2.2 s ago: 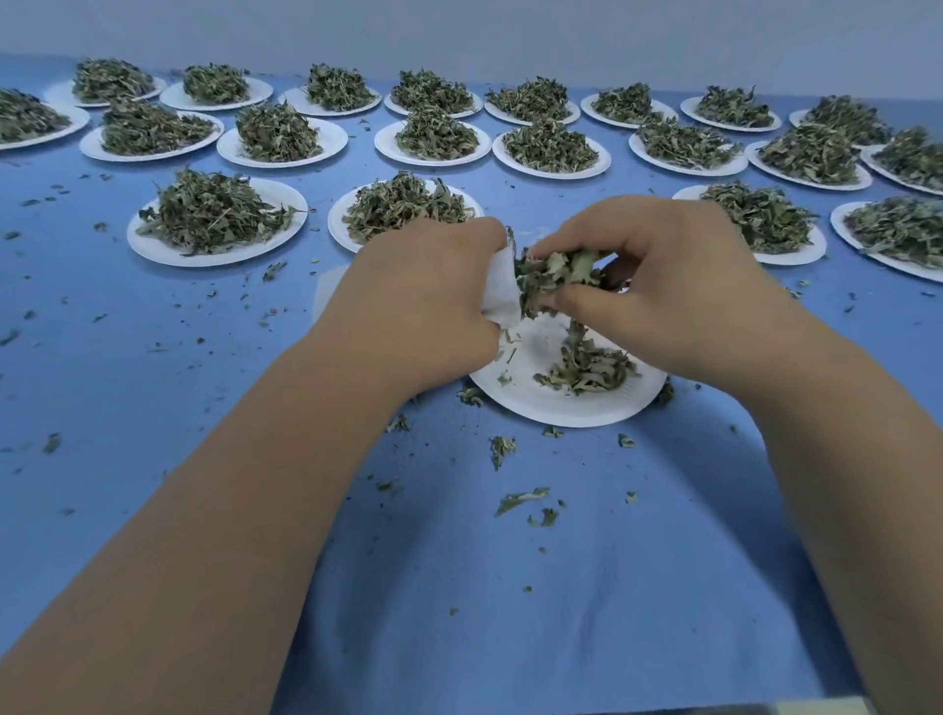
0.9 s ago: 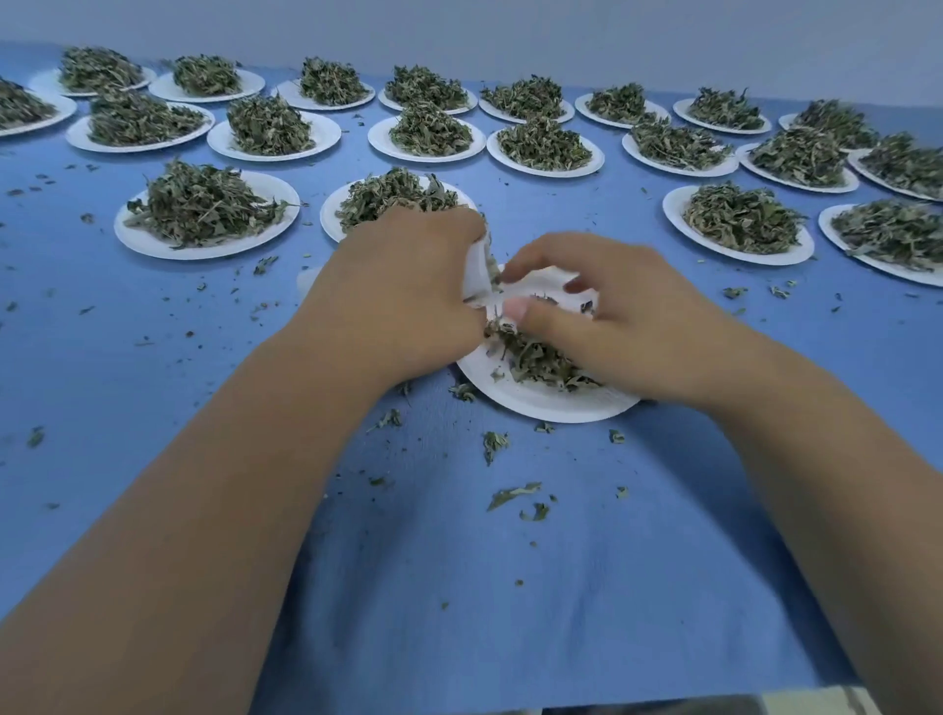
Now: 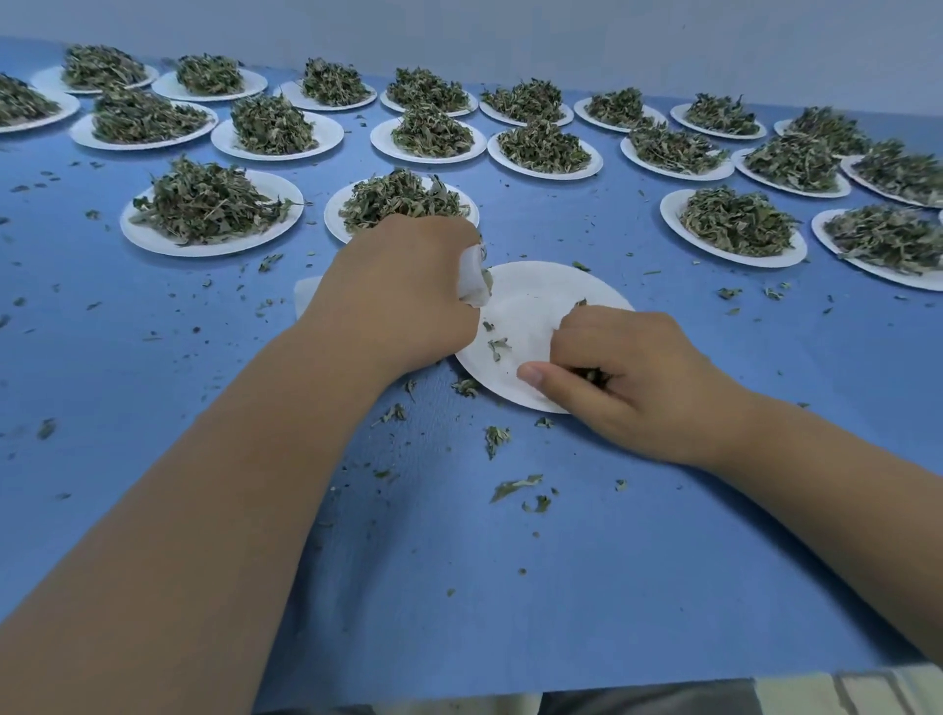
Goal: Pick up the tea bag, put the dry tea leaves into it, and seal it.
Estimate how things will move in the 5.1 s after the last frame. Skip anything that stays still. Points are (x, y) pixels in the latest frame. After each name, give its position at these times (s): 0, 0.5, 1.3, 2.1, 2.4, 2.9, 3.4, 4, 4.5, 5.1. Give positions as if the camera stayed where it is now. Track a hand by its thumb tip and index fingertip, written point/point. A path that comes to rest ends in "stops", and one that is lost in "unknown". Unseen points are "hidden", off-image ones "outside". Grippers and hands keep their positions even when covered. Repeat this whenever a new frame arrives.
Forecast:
white drawstring tea bag: (471, 274) (490, 252) (481, 248) (491, 262) (482, 254) (458, 247) (475, 261) (459, 221) (459, 222) (446, 244)
bunch of dry tea leaves: (592, 376) (569, 201) (485, 224) (504, 278) (495, 258) hidden hidden hidden hidden hidden
left hand: (460, 294)/(466, 272) (501, 267)/(494, 231) (486, 257)/(484, 249) (493, 284)/(477, 270) (486, 274)/(470, 264) (459, 261)/(454, 248) (467, 280)/(467, 264) (459, 239)/(461, 208) (456, 248)/(461, 180) (448, 269)/(446, 240)
right hand: (530, 345)/(591, 376) (631, 102)/(597, 152) (490, 126)/(441, 164) (521, 284)/(524, 313) (537, 255)/(504, 240) (492, 357)/(469, 303) (524, 259)/(513, 255) (502, 223)/(488, 223) (518, 268)/(492, 241) (447, 234)/(443, 233)

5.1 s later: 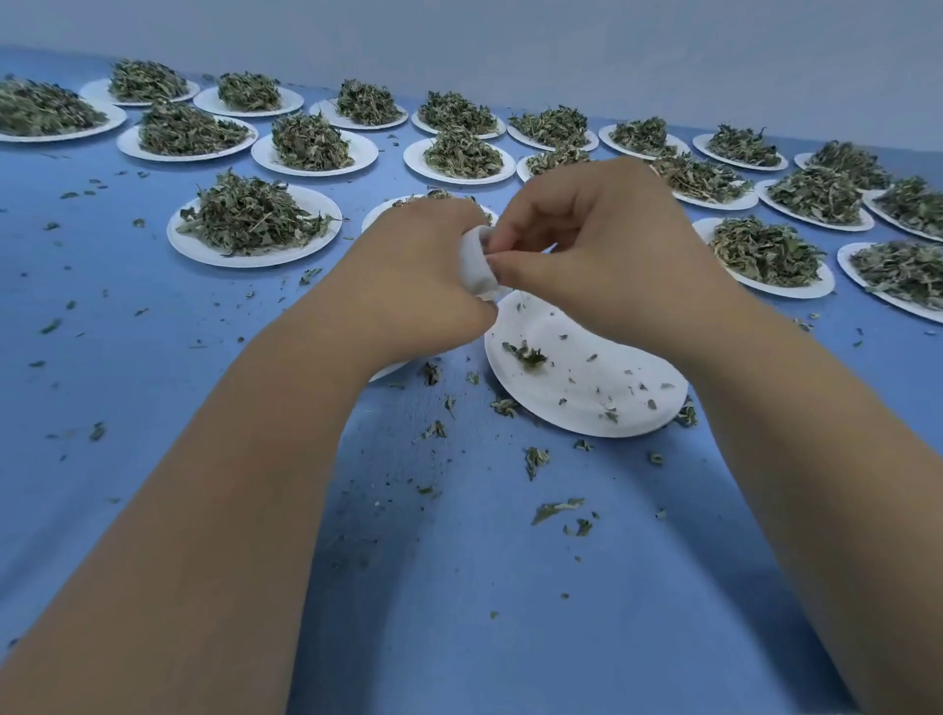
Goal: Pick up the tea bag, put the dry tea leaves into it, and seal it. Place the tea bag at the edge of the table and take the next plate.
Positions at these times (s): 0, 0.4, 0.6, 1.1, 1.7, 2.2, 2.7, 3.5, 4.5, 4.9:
white drawstring tea bag: (476, 262) (467, 224) (338, 217) outside outside stops
white paper plate of tea leaves: (420, 203) (420, 203) (420, 203) (420, 203) (420, 203) (420, 203) (439, 226) (578, 367) stops
left hand: (491, 290)/(490, 262) (455, 239)/(447, 237) (310, 168)/(290, 159) outside outside (124, 195)/(135, 182) (372, 227)/(363, 210) (471, 310)/(483, 295) outside outside
right hand: (498, 258)/(495, 257) (488, 237)/(437, 216) (337, 235)/(332, 179) outside outside (294, 179)/(286, 152) (510, 202)/(504, 203) (744, 331)/(724, 321) outside outside

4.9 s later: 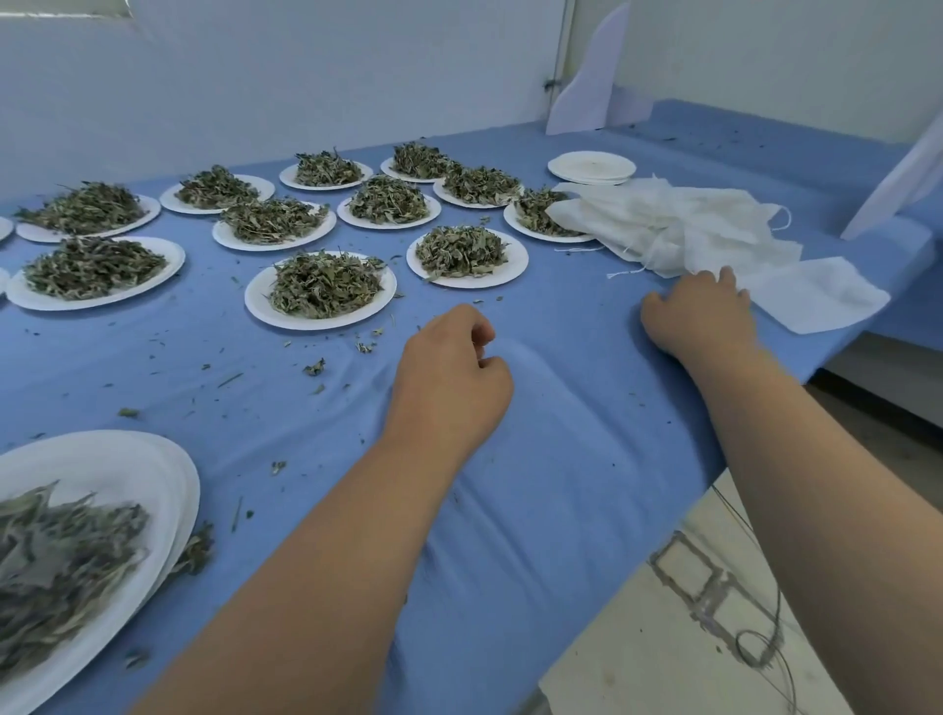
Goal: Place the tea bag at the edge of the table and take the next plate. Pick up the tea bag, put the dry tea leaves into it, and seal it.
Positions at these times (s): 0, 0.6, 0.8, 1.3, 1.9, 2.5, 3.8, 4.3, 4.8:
white drawstring tea bag: (715, 258) (508, 286) (479, 273) (265, 257) outside hidden outside outside outside
left hand: (477, 357)/(491, 335) (488, 320)/(483, 302) (471, 312)/(432, 245) (224, 322)/(252, 282) unknown
right hand: (664, 298)/(682, 307) (526, 306)/(534, 262) (476, 282)/(488, 248) (295, 214)/(242, 203) outside outside outside outside outside

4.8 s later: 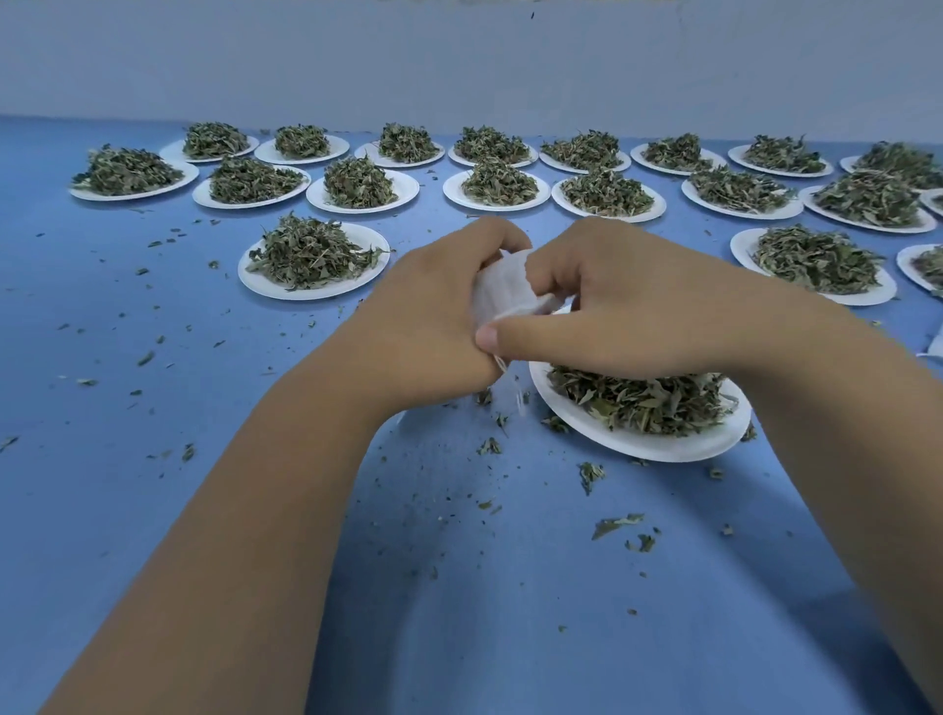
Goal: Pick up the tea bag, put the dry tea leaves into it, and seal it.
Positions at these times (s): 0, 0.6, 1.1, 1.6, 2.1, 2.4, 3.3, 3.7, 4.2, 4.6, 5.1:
white drawstring tea bag: (504, 292) (500, 292) (517, 291) (545, 280) (576, 280) (523, 258) (575, 313) (572, 308) (556, 295) stops
left hand: (506, 328)/(531, 274) (532, 329)/(529, 266) (531, 322)/(520, 276) (532, 301)/(536, 265) (561, 301)/(551, 279) (522, 280)/(510, 267) (557, 332)/(555, 310) (558, 328)/(553, 307) (556, 309)/(549, 312) (551, 307)/(554, 315) (569, 321)/(557, 317)
right hand: (481, 334)/(570, 330) (489, 351)/(513, 348) (637, 386)/(597, 326) (627, 281)/(622, 263) (610, 285)/(598, 279) (633, 295)/(612, 276) (602, 319)/(602, 288) (608, 302)/(602, 267) (618, 314)/(551, 304) (623, 324)/(553, 315) (591, 339)/(565, 358)

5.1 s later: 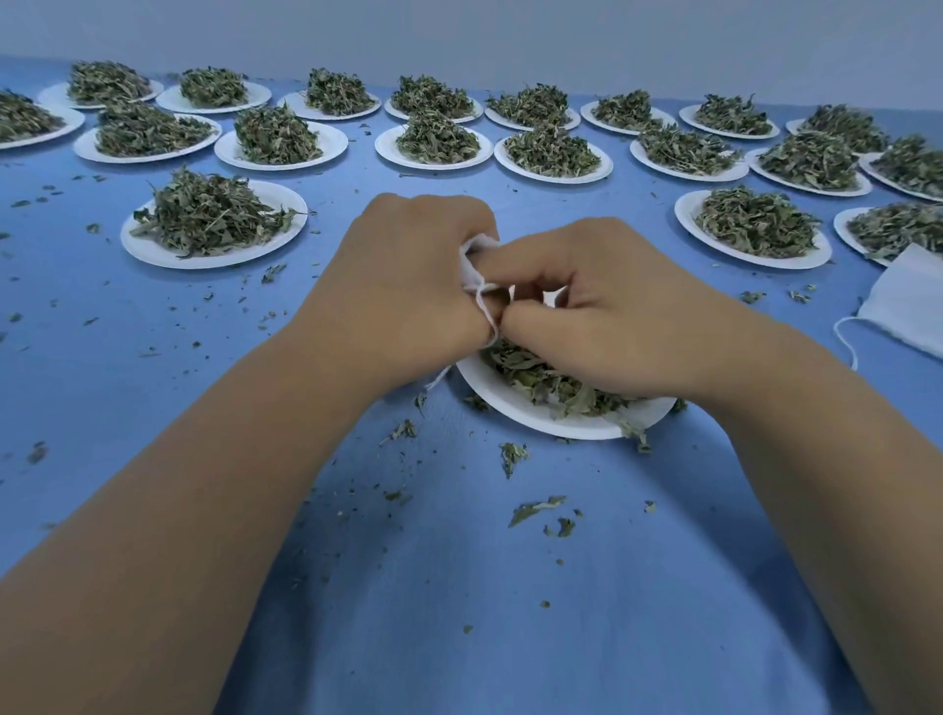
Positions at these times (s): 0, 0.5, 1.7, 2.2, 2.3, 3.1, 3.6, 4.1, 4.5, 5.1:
white drawstring tea bag: (473, 267) (434, 269) (466, 279) (458, 273) (459, 266) (490, 280) (476, 271) (450, 271) (465, 280) (472, 285)
bunch of dry tea leaves: hidden hidden (585, 355) (585, 355) (585, 355) (585, 355) (585, 355) (585, 355) (579, 279) (509, 276)
left hand: (489, 287)/(477, 284) (447, 318)/(439, 282) (473, 307)/(467, 277) (460, 304)/(481, 262) (481, 303)/(484, 258) (507, 309)/(493, 284) (488, 297)/(464, 277) (464, 299)/(459, 274) (464, 308)/(460, 282) (462, 319)/(459, 289)
right hand: (508, 307)/(484, 329) (493, 383)/(467, 303) (491, 280)/(501, 253) (507, 262)/(533, 253) (511, 249)/(528, 246) (518, 274)/(535, 251) (535, 264)/(516, 239) (577, 374)/(547, 310) (564, 286)/(548, 262) (507, 309)/(506, 279)

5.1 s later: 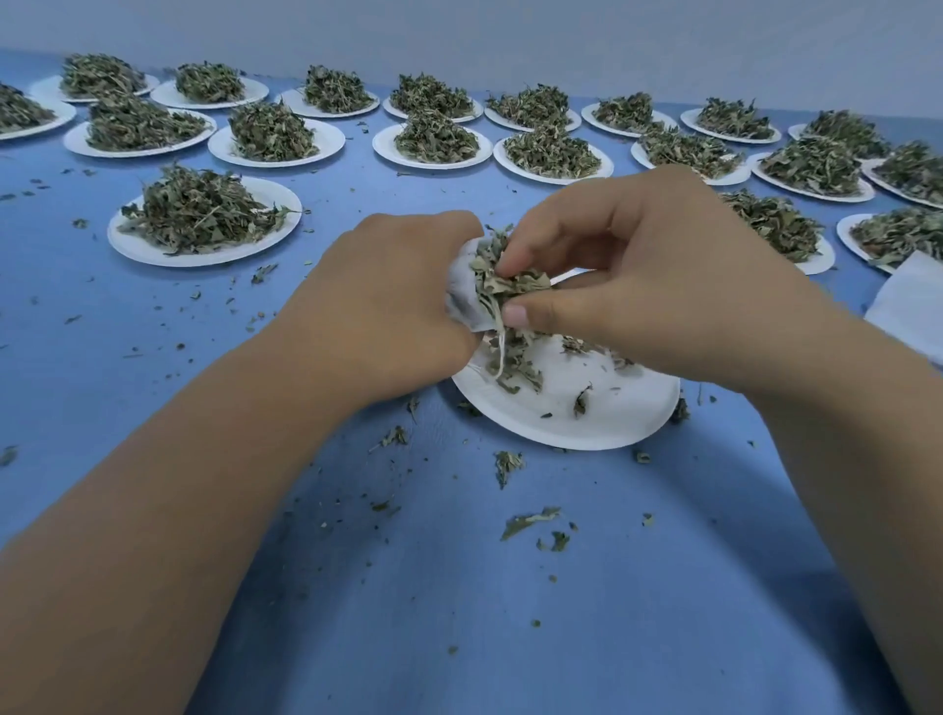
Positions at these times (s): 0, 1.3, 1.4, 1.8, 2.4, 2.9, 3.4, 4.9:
white drawstring tea bag: (469, 286) (515, 216) (524, 214) (536, 223) (503, 223) (517, 242) (485, 225) (464, 219)
bunch of dry tea leaves: (505, 277) (556, 232) (557, 224) (556, 236) (509, 237) (503, 265) (470, 241) (446, 225)
left hand: (458, 321)/(455, 290) (458, 232)/(489, 170) (516, 234)/(503, 212) (510, 259)/(510, 246) (473, 237)/(472, 227) (469, 265)/(479, 256) (438, 238)/(449, 223) (449, 235)/(442, 188)
right hand: (503, 312)/(503, 280) (540, 229)/(534, 182) (532, 233)/(522, 202) (557, 250)/(552, 221) (545, 250)/(537, 214) (510, 253)/(522, 197) (480, 239)/(488, 209) (481, 228)/(451, 186)

